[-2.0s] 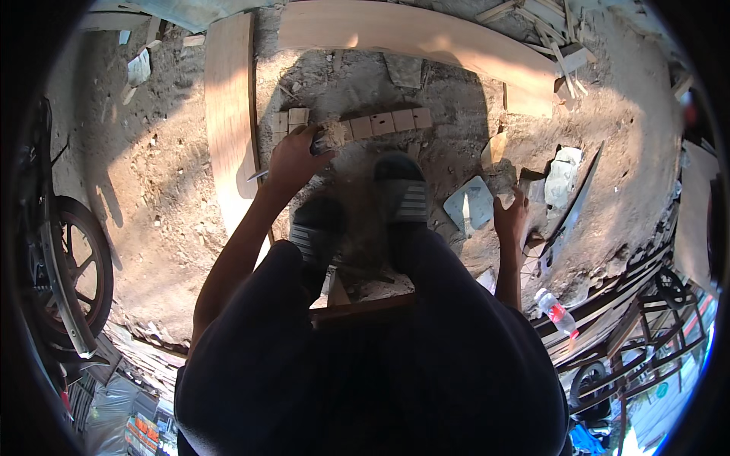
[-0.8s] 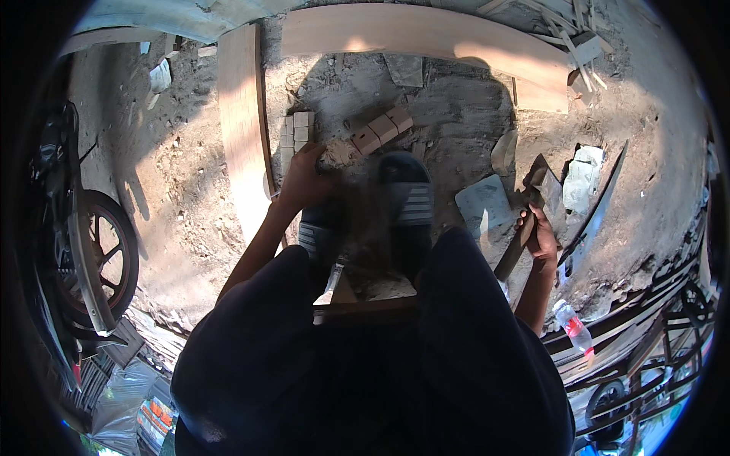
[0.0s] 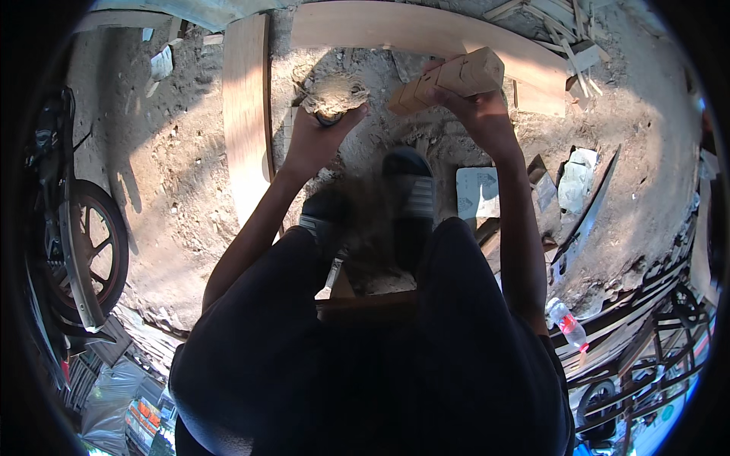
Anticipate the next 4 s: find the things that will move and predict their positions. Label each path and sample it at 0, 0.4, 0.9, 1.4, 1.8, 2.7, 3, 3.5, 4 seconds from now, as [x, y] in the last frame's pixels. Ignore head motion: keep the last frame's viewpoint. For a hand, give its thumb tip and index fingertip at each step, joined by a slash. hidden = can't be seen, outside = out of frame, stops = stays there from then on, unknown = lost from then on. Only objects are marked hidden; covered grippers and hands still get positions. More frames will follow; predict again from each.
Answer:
chisel with frayed handle end: [327, 112] [221, 74] [400, 47] [396, 47] [445, 45] [391, 40] [386, 46] [396, 52] [422, 68]
wooden block with saw cuts: [445, 82] [441, 102] [438, 105] [427, 104] [428, 108] [430, 96] [426, 104] [417, 109] [410, 132]
left hand: [370, 114]/[363, 97] [284, 58]/[276, 70] [464, 19]/[443, 29] [430, 36]/[417, 45] [476, 30]/[468, 36] [421, 23]/[393, 42] [413, 32]/[401, 47] [424, 37]/[409, 50] [454, 58]/[443, 68]
right hand: [434, 96]/[439, 64] [429, 112]/[436, 82] [449, 103]/[447, 77] [434, 109]/[436, 90] [501, 158]/[500, 147] [404, 128]/[439, 104] [404, 139]/[433, 117] [399, 119]/[433, 103] [460, 137]/[467, 132]

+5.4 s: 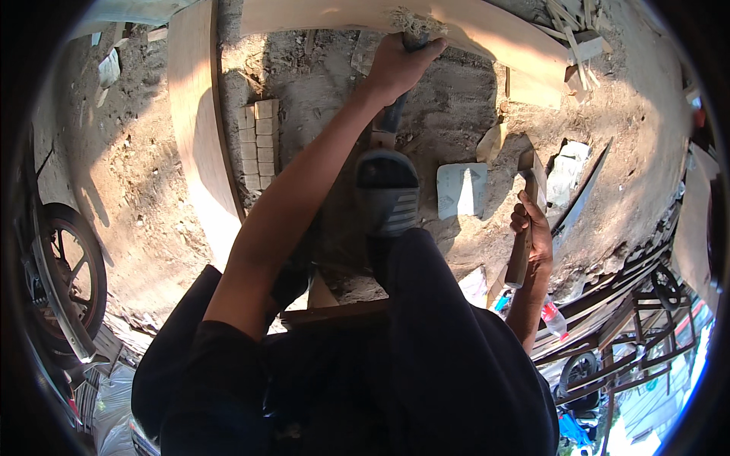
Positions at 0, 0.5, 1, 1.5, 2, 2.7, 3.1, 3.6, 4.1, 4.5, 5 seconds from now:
chisel with frayed handle end: [403, 71] [402, 66] [401, 72] [392, 62] [420, 53] [410, 56] [410, 56] [425, 62] [417, 58] [412, 62] [420, 57]
hatchet with wooden handle: [526, 219] [588, 34] [542, 16] [523, 28] [565, 37] [544, 15] [542, 8] [573, 31] [558, 19] [554, 24] [543, 32]
left hand: [439, 44]/[423, 66] [432, 44]/[420, 62] [430, 46]/[417, 62] [419, 34]/[408, 52] [446, 23]/[438, 27] [435, 29]/[426, 41] [435, 34]/[425, 46] [454, 44]/[445, 52] [442, 40]/[432, 53] [439, 38]/[432, 48] [442, 50]/[426, 74]
right hand: [524, 196]/[519, 194] [539, 16]/outside outside [475, 7]/[475, 7] outside/[510, 1] outside outside outside/[525, 1] outside outside outside

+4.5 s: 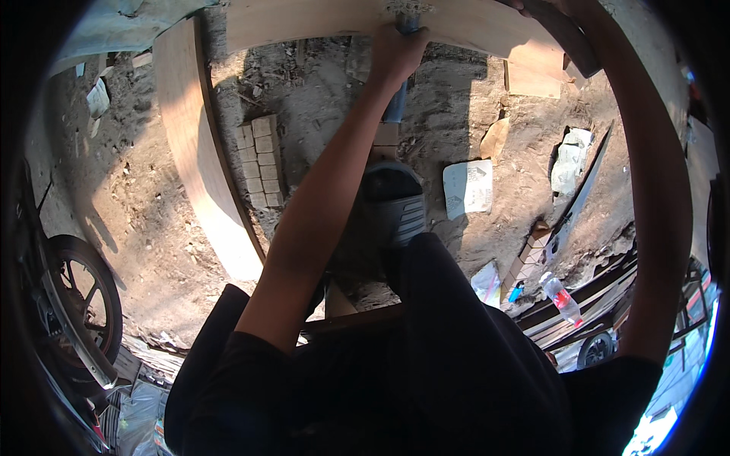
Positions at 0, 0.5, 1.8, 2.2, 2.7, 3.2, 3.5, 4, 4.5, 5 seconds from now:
chisel with frayed handle end: [400, 63] [408, 56] [393, 62] [370, 65] [397, 69] [394, 79] [375, 74] [372, 107] [368, 100] [373, 92]
hatchet with wooden handle: [545, 14] [535, 23] [530, 11] [488, 5] [535, 34] [533, 47] [540, 68] [515, 187] [502, 173] [492, 168]
left hand: [424, 34]/[419, 46] [429, 47]/[417, 73] [410, 57]/[400, 74] [386, 57]/[380, 76] [414, 62]/[405, 80] [413, 70]/[404, 89] [403, 70]/[386, 90] [398, 132]/[369, 108] [394, 123]/[359, 106] [397, 118]/[368, 105]
right hand: outside outside outside outside [479, 4]/[488, 4] [490, 20]/[491, 17] [512, 51]/[516, 51] [503, 179]/[502, 182] [492, 170]/[496, 166] [481, 167]/[492, 168]

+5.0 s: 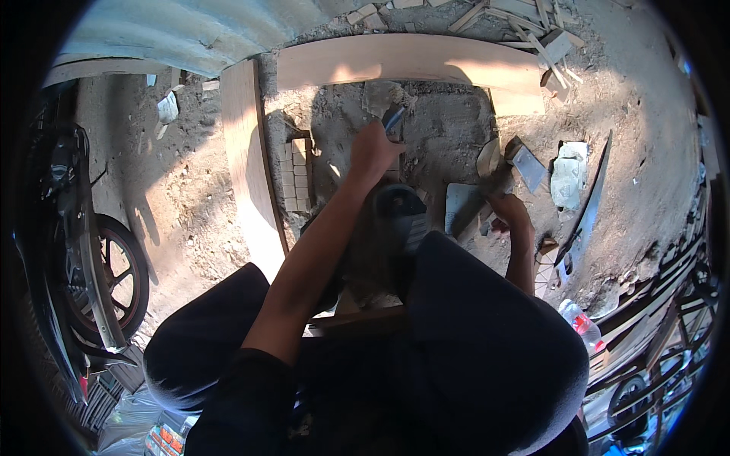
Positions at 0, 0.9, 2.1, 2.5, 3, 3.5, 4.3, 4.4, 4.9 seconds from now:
chisel with frayed handle end: [388, 123] [355, 57] [416, 90] [410, 80] [411, 84] [417, 85] [401, 88] [405, 88] [407, 91]
hatchet with wooden handle: [493, 188] [505, 221] [503, 197] [498, 190] [500, 199] [501, 204] [482, 219] stops
wooden block with saw cuts: [394, 160] [414, 115] [407, 150] stops
left hand: [406, 144]/[385, 134] [420, 13]/[403, 61] [465, 76]/[457, 63] [453, 66]/[442, 53] [459, 79]/[443, 53] [463, 81]/[451, 65] [449, 75]/[440, 77] [450, 77]/[441, 76] [454, 82]/[446, 75]
right hand: [487, 193]/[500, 197] [409, 132]/[412, 115] [478, 170]/[498, 165] [481, 183]/[506, 187] [505, 176]/[503, 181] [497, 178]/[498, 185] [476, 186]/[478, 192] stops

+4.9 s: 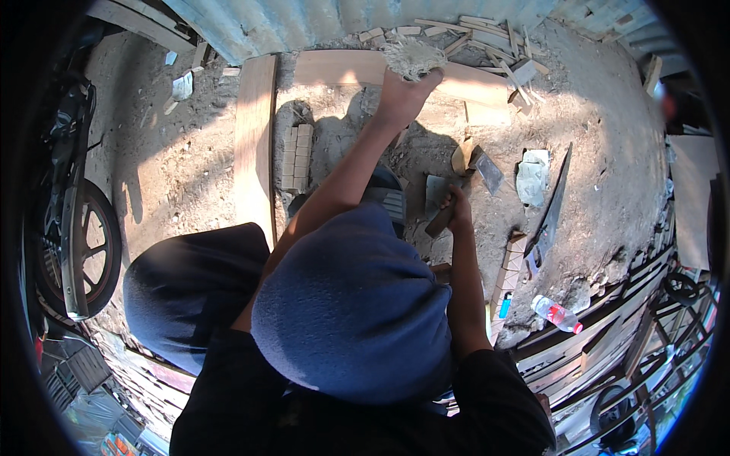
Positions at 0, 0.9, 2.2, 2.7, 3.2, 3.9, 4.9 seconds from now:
chisel with frayed handle end: [408, 79] [410, 81] [424, 78] [440, 92] [439, 83] [429, 85] [420, 93]
hatchet with wooden handle: [460, 194] [459, 193] [502, 168] [484, 130] [493, 127] [534, 159] [559, 211]
left hand: [441, 73]/[435, 72] [442, 78]/[438, 73] [455, 74]/[444, 63] [466, 83]/[456, 63] [463, 85]/[448, 77] [459, 85]/[451, 73] [449, 87]/[447, 71]
right hand: [452, 185]/[452, 191] [452, 184]/[452, 190] [488, 172]/[489, 173] [480, 155]/[494, 126] [498, 154]/[512, 133] [506, 156]/[518, 131] [495, 190]/[511, 161]

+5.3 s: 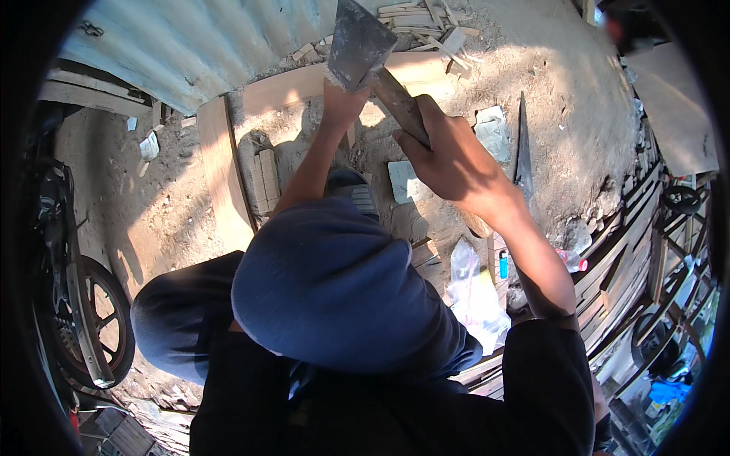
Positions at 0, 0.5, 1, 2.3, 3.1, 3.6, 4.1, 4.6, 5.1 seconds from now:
chisel with frayed handle end: [347, 89] [324, 88] [335, 92] [314, 83] [316, 85] [323, 81] [328, 80] stops
hatchet with wooden handle: [401, 112] [450, 122] [421, 185] [416, 165] [416, 165] [421, 176] [409, 27] [380, 31] [373, 28]
left hand: [368, 82]/[361, 67] [346, 78]/[343, 78] [356, 79]/[352, 77] [336, 65]/[331, 82] [337, 68]/[334, 72] [349, 71]/[344, 64] [357, 73]/[348, 61] [354, 70]/[342, 57] [358, 72]/[350, 61]
right hand: [401, 129]/[417, 112] [440, 142]/[441, 138] [411, 185]/[423, 181] [339, 142]/[334, 127] [359, 145]/[368, 122] [417, 170]/[410, 178] [422, 48]/[425, 56] [378, 52]/[389, 47] [363, 30]/[374, 37]

